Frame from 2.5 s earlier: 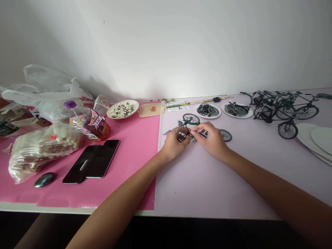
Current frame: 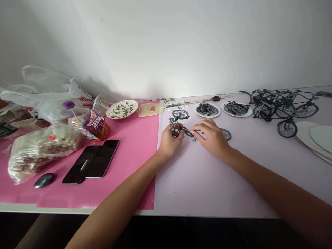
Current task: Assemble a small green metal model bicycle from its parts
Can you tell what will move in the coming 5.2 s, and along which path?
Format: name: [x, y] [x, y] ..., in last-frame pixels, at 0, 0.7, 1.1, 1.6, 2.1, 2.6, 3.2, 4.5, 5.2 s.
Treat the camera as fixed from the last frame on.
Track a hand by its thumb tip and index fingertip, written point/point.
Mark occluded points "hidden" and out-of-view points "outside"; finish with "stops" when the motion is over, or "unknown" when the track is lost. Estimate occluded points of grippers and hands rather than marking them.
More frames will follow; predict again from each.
small black screwdriver: [195, 131] [200, 132] [199, 133] [198, 133] [198, 134] [198, 134] [198, 134] [202, 129] [198, 130]
left hand: [184, 132]/[181, 128] [186, 134]/[184, 131] [187, 134]/[185, 130] [186, 133]/[184, 129] [185, 132]/[184, 127] [186, 134]/[186, 129] [186, 133]/[185, 127] [188, 133]/[183, 127] [183, 125]/[179, 126]
right hand: [193, 131]/[190, 134] [191, 131]/[197, 135] [194, 131]/[196, 134] [193, 132]/[200, 137] [192, 135]/[196, 135] [193, 132]/[202, 138] [192, 133]/[197, 135] [196, 126]/[202, 136] [194, 139]/[197, 137]

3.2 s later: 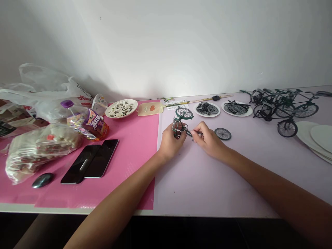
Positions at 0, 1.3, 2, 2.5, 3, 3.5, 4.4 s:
small black screwdriver: [198, 133] [201, 129] [198, 129] [204, 125] [204, 126] stops
left hand: [185, 132]/[184, 127] [188, 132]/[183, 126] [182, 125]/[178, 126] [186, 126]/[183, 127] [191, 131]/[187, 132] stops
right hand: [192, 133]/[197, 135] [196, 126]/[202, 135] [193, 139]/[197, 136] [193, 134]/[204, 133] [191, 132]/[206, 133] [190, 133]/[206, 134] [194, 128]/[207, 132]

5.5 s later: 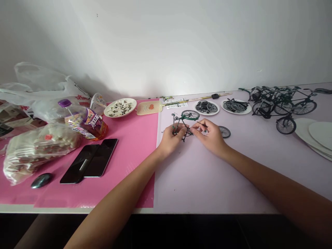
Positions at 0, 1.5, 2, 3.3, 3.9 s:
green model bicycle frame with front wheel: [183, 123] [174, 119] [172, 119] [181, 122] [181, 123]
small black screwdriver: [203, 126] [197, 126] [200, 127] stops
left hand: [188, 127]/[187, 129] [182, 121]/[182, 121] [179, 120]/[178, 122] [188, 125]/[188, 126] [190, 130]/[188, 127]
right hand: [192, 128]/[205, 132] [190, 134]/[201, 134] [193, 131]/[203, 133] [187, 132]/[200, 135] [186, 133]/[200, 133]

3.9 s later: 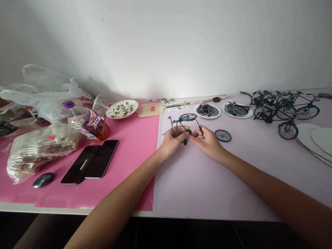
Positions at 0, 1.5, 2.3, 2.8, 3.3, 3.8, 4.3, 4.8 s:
green model bicycle frame with front wheel: [182, 126] [179, 125] [171, 121] [169, 120] [169, 120] [172, 122] [178, 126] [179, 127]
small black screwdriver: [200, 129] [205, 125] [203, 124] [203, 126] [205, 123] [205, 124] [205, 126] [203, 131]
green chain guard with pedal crank: [187, 134] [188, 130] [179, 124] [177, 124] [177, 125] [179, 126] [185, 129] [186, 131]
left hand: [191, 133]/[188, 130] [193, 136]/[188, 130] [183, 128]/[178, 125] [181, 128]/[176, 124] [180, 128]/[175, 124] [183, 130]/[178, 125] [189, 133]/[184, 129] [193, 135]/[187, 132]
right hand: [186, 136]/[201, 137] [190, 133]/[204, 133] [198, 132]/[207, 131] [200, 134]/[206, 133] [199, 130]/[208, 131] unknown

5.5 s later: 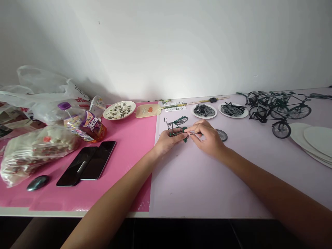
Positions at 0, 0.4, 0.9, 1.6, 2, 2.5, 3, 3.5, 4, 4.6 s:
small black screwdriver: [199, 132] [200, 131] [201, 125] [203, 122] [202, 125] [201, 125] [199, 125] [194, 132] stops
left hand: [189, 134]/[183, 132] [190, 136]/[184, 132] [192, 139]/[186, 132] [190, 138]/[185, 131] [189, 138]/[185, 132] [187, 139]/[184, 133] [184, 136]/[181, 131] [180, 134]/[178, 129] stops
right hand: [189, 134]/[192, 138] [189, 134]/[192, 136] [188, 134]/[201, 134] [188, 133]/[201, 131] [187, 134]/[200, 132] [185, 135]/[199, 133] [199, 125]/[198, 135] [189, 133]/[192, 137] [189, 134]/[192, 137] [189, 131]/[196, 137]

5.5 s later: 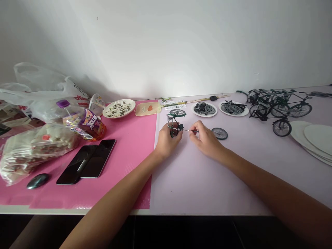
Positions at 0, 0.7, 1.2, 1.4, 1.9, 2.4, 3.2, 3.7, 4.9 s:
green model bicycle frame with front wheel: [175, 122] [176, 121] [176, 120] [176, 119] [176, 118] [175, 118] [176, 119] [165, 117] [161, 118]
small black screwdriver: [194, 131] [194, 131] [195, 131] [195, 131] [195, 131] [195, 131] [196, 130] [200, 127] [199, 130]
green chain guard with pedal crank: [181, 127] [181, 127] [181, 127] [181, 126] [181, 125] [181, 124] [182, 125] [172, 121] [168, 122]
left hand: [182, 132]/[179, 128] [182, 131]/[179, 125] [182, 131]/[180, 125] [182, 131]/[179, 124] [182, 130]/[180, 122] [182, 130]/[179, 123] [183, 130]/[180, 124] [177, 123]/[170, 122] [172, 121]/[165, 123]
right hand: [190, 133]/[192, 132] [190, 133]/[192, 133] [190, 130]/[197, 135] [189, 131]/[193, 132] [190, 131]/[195, 135] [189, 131]/[192, 132] [190, 129]/[196, 133] [196, 127]/[199, 129] [181, 147]/[174, 135]

